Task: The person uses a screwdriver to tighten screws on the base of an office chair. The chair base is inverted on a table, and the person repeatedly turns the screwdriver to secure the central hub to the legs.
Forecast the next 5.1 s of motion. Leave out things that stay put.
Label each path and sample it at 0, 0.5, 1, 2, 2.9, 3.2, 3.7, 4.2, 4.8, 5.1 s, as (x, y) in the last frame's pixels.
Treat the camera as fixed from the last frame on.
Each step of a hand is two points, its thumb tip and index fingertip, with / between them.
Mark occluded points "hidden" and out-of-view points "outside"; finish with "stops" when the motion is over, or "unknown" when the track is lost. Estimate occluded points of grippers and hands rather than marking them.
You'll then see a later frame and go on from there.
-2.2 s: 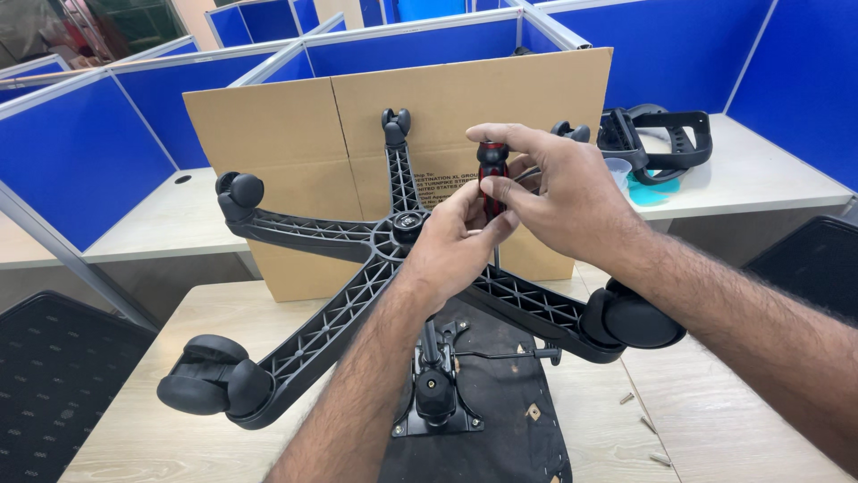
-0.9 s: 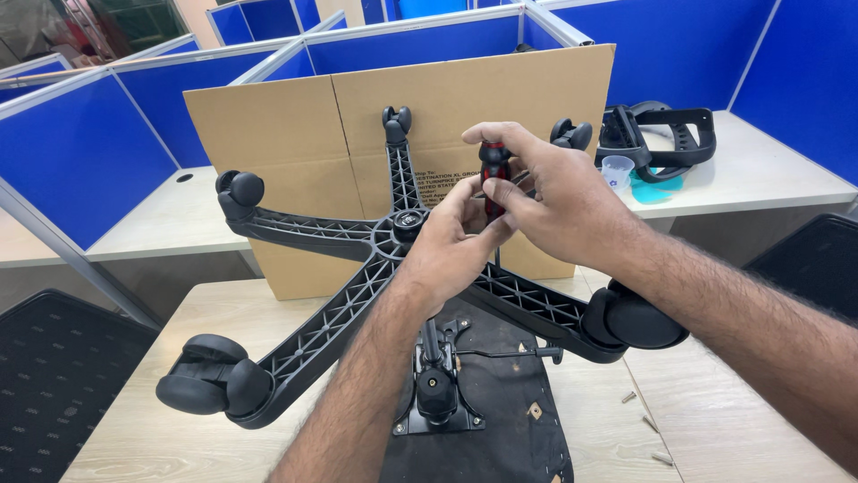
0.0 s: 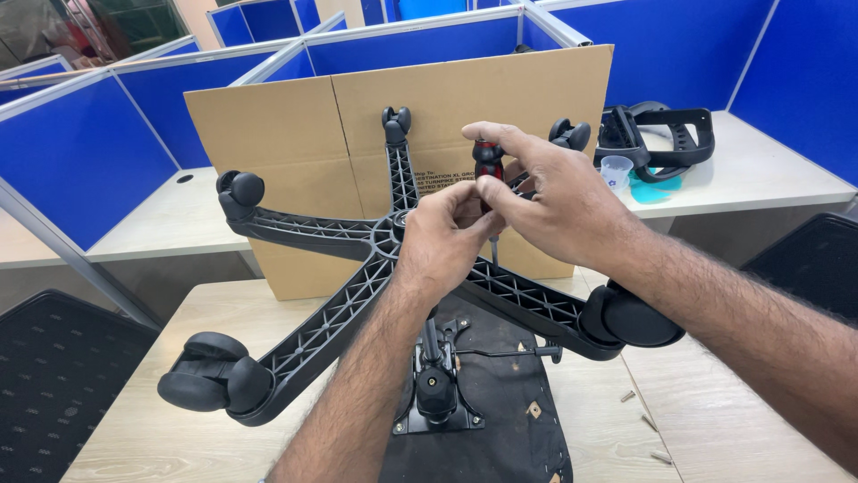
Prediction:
left hand: (503, 212)/(497, 204) (504, 204)/(490, 170) (492, 201)/(483, 157) (503, 215)/(493, 193) (496, 223)/(478, 199) (486, 222)/(482, 219) (487, 223)/(490, 226) (488, 233)/(486, 222) (487, 210)/(484, 137) (494, 219)/(500, 202)
right hand: (485, 183)/(471, 128) (505, 183)/(469, 132) (507, 184)/(469, 133) (490, 196)/(468, 141) (480, 187)/(466, 145) (473, 201)/(459, 154) (466, 200)/(458, 151) (469, 199)/(465, 154) (485, 184)/(473, 130) (475, 202)/(468, 143)

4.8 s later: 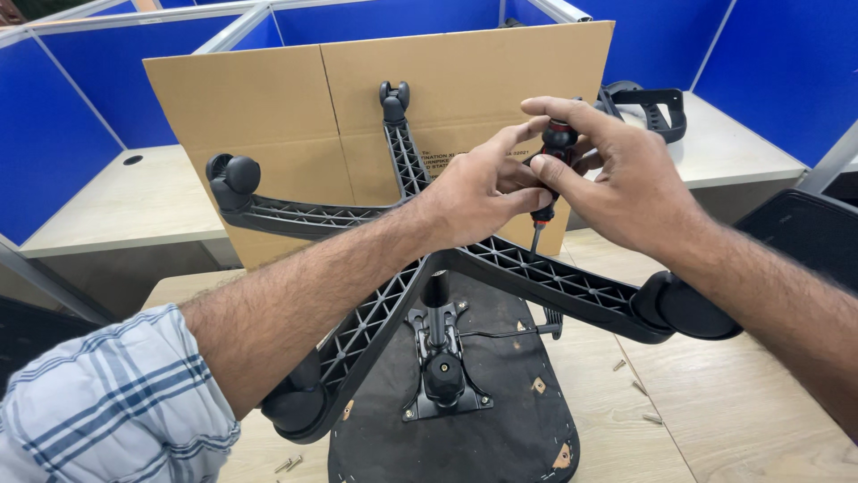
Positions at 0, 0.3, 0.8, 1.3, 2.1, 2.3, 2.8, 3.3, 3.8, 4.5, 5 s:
red and black screwdriver: (550, 181) (547, 190) (543, 183) (548, 175) (553, 173) (551, 156) (537, 178) (517, 171) (491, 146) (516, 183) (519, 195)
left hand: (542, 194)/(536, 118) (549, 204)/(549, 186) (543, 193)/(534, 179) (541, 191)/(538, 180) (555, 189)/(545, 184) (561, 169)/(547, 166) (552, 198)/(515, 194) (522, 190)/(504, 130) (483, 166)/(494, 127) (527, 206)/(519, 198) (537, 218)/(528, 212)
right hand: (543, 167)/(533, 110) (534, 185)/(530, 123) (534, 181)/(532, 119) (541, 171)/(540, 111) (553, 158)/(557, 90) (557, 132)/(559, 70) (536, 168)/(537, 115) (516, 156)/(513, 101) (489, 125)/(484, 62) (522, 167)/(505, 108) (528, 173)/(507, 127)

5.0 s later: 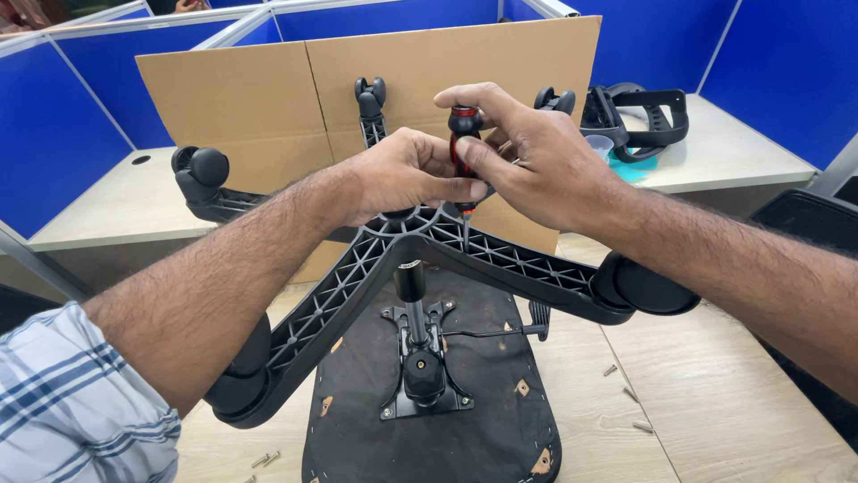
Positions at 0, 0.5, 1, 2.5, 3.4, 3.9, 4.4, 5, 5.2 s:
left hand: (484, 190)/(481, 186) (485, 182)/(490, 175) (482, 185)/(487, 171) (477, 188)/(476, 169) (480, 192)/(488, 155) (483, 197)/(481, 162) (479, 195)/(474, 167) (470, 195)/(466, 141) (480, 194)/(486, 142)
right hand: (469, 143)/(447, 98) (473, 145)/(454, 92) (471, 144)/(457, 96) (465, 145)/(452, 93) (475, 150)/(459, 96) (461, 163)/(455, 110) (462, 163)/(446, 104) (488, 158)/(451, 95) (458, 167)/(453, 101)

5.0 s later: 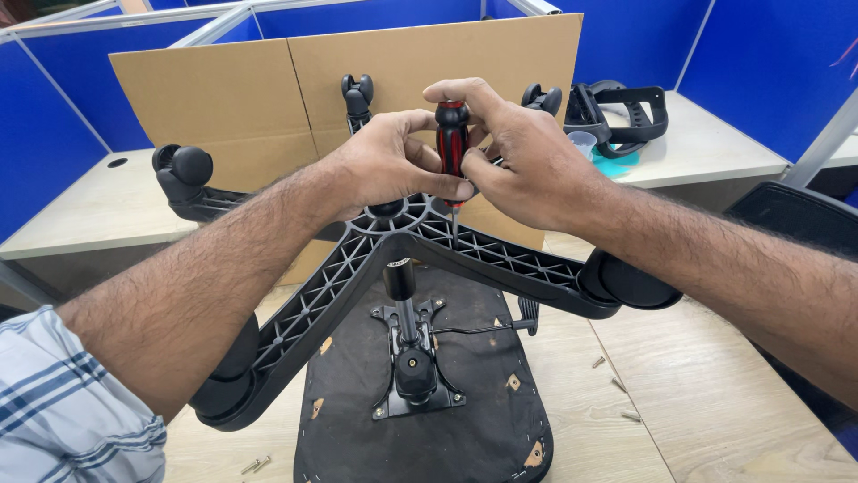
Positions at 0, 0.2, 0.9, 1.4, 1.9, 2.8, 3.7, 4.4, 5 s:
left hand: (456, 192)/(451, 138) (466, 191)/(471, 139) (464, 181)/(480, 130) (469, 178)/(472, 117) (468, 181)/(468, 137) (467, 186)/(458, 129) (463, 187)/(463, 118) (464, 185)/(453, 123) (466, 178)/(455, 127)
right hand: (473, 155)/(434, 91) (443, 164)/(436, 97) (459, 147)/(445, 97) (459, 141)/(442, 91) (460, 147)/(443, 93) (447, 154)/(431, 97) (466, 145)/(444, 89) (447, 151)/(433, 93) (441, 151)/(431, 90)

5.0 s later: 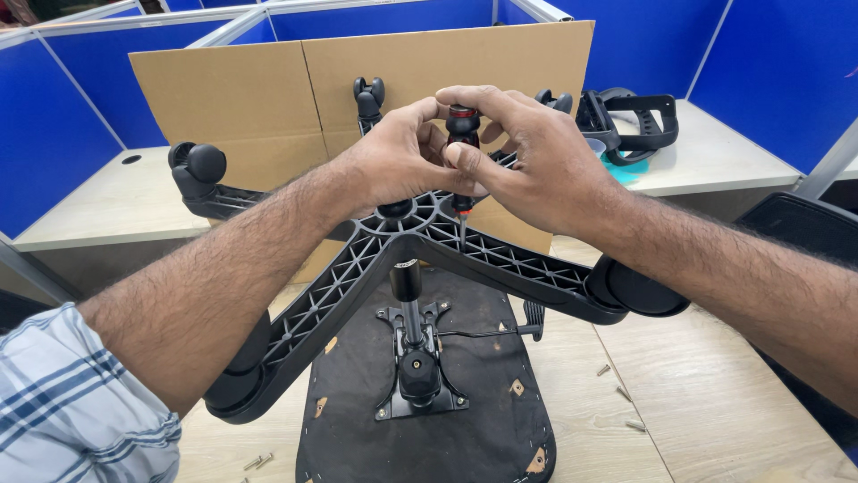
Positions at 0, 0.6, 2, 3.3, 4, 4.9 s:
left hand: (476, 182)/(466, 131) (478, 184)/(461, 125) (474, 185)/(464, 123) (473, 188)/(483, 120) (475, 172)/(480, 110) (481, 190)/(475, 175)
right hand: (452, 155)/(444, 94) (456, 152)/(446, 93) (457, 163)/(446, 91) (462, 161)/(450, 89) (489, 132)/(469, 82) (459, 155)/(454, 94)

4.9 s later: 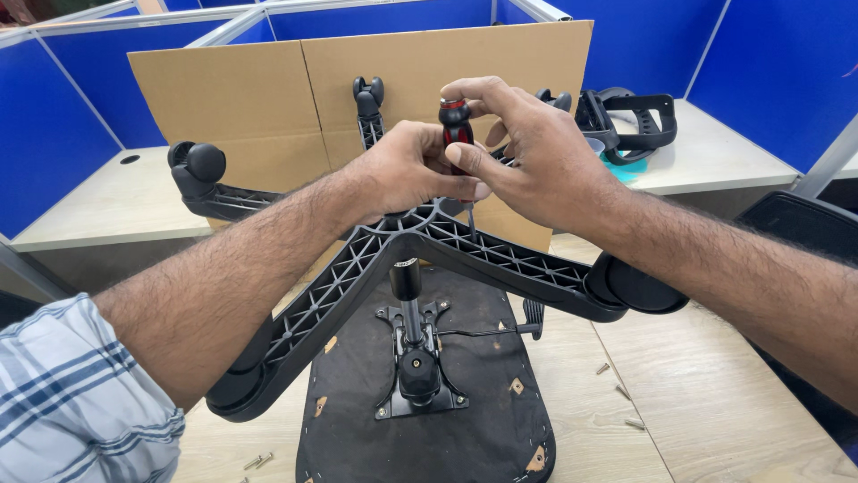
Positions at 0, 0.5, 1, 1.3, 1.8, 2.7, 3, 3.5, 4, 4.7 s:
red and black screwdriver: (463, 162) (473, 163) (474, 160) (484, 160) (488, 162) (471, 162) (487, 162) (480, 160) stops
left hand: (479, 187)/(473, 173) (482, 179)/(471, 167) (485, 179)/(483, 157) (490, 173)/(503, 156) (495, 181)/(501, 184) (480, 191)/(473, 183) (479, 185)/(492, 170) (488, 194)/(472, 185) (482, 187)/(476, 173) (488, 176)/(488, 165)
right hand: (456, 153)/(452, 91) (469, 152)/(457, 94) (474, 152)/(456, 93) (478, 143)/(466, 93) (501, 146)/(469, 93) (462, 153)/(449, 96) (503, 141)/(467, 77) (494, 142)/(463, 84) (491, 146)/(460, 86) (497, 146)/(474, 78)

